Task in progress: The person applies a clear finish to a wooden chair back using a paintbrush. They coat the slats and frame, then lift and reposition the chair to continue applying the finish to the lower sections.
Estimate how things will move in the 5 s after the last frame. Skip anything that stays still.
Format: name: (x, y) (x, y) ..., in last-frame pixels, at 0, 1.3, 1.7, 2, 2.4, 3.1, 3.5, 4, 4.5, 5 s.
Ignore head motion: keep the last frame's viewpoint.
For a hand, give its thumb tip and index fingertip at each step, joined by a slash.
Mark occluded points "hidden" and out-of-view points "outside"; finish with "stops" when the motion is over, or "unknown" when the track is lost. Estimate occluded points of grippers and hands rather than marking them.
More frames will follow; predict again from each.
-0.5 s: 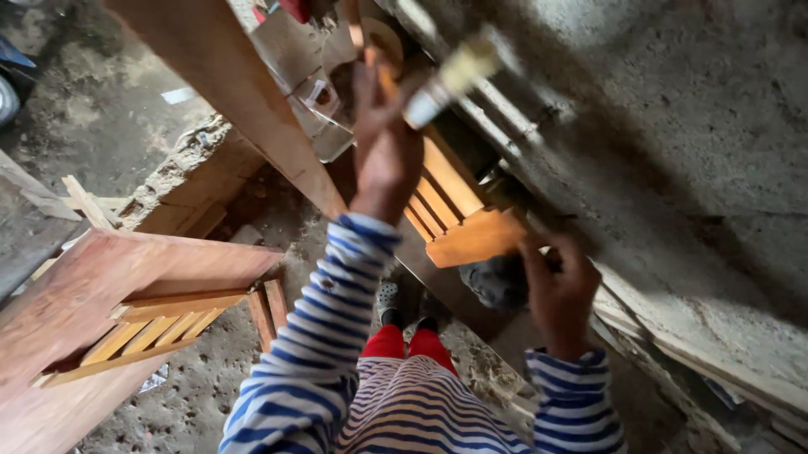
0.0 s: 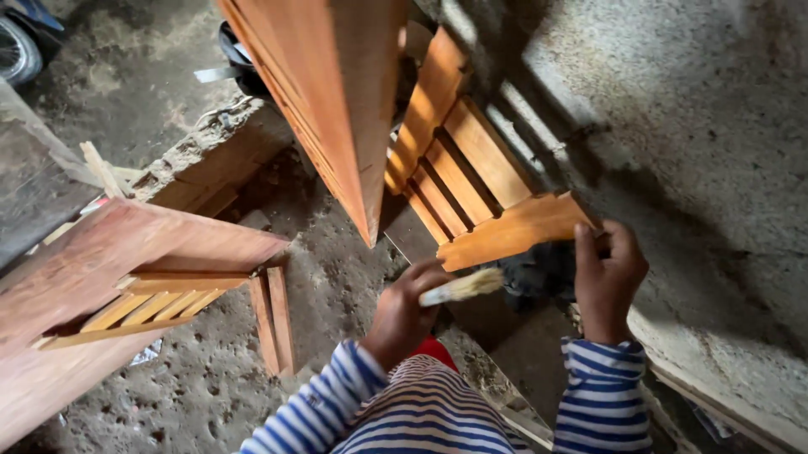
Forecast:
paintbrush: (462, 288) (386, 310) (386, 312) (384, 312) (389, 308) (414, 280) (462, 216) (489, 210) (529, 178) (529, 184)
small slatted wooden chair back: (470, 177) (481, 174) (480, 173) (478, 176) (459, 196) (465, 223) (468, 261) (502, 295) (524, 288) (518, 293)
left hand: (437, 300)/(456, 282) (386, 332)/(383, 327) (385, 332)/(385, 324) (384, 334)/(384, 329) (387, 331)/(385, 323) (403, 289)/(405, 276) (436, 222)/(449, 210) (472, 226)/(477, 207) (502, 201)/(506, 180) (500, 208)/(503, 187)
right hand: (583, 225)/(599, 226) (607, 187)/(612, 191) (605, 187)/(607, 190) (602, 190)/(607, 188) (568, 229)/(577, 238) (576, 289)/(601, 293) (551, 329)/(570, 325) (594, 405)/(611, 403) (602, 409)/(655, 391) (613, 386)/(639, 366)

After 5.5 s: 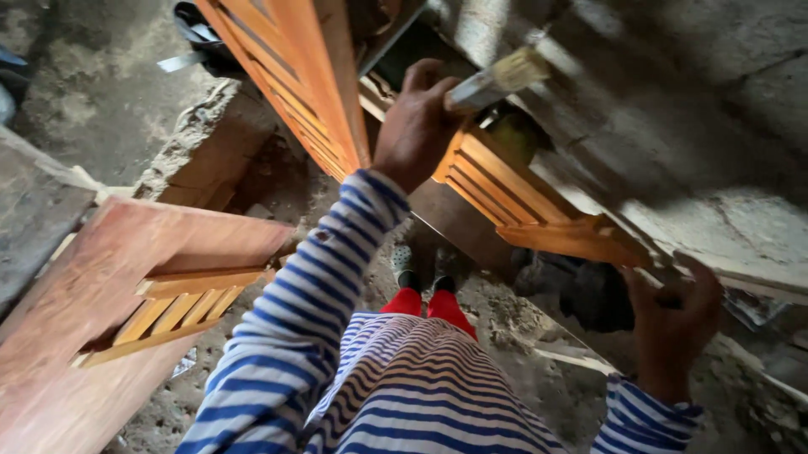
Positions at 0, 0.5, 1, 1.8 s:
paintbrush: (496, 79) (477, 93) (474, 123) (399, 264)
small slatted wooden chair back: (511, 192) (512, 196) (502, 212) (475, 290)
left hand: (475, 112)/(469, 93) (463, 122)/(459, 93) (452, 146)/(445, 125) (375, 266)/(363, 249)
right hand: (631, 273)/(679, 261) (580, 290)/(597, 277) (623, 265)/(637, 249) (575, 306)/(577, 298)

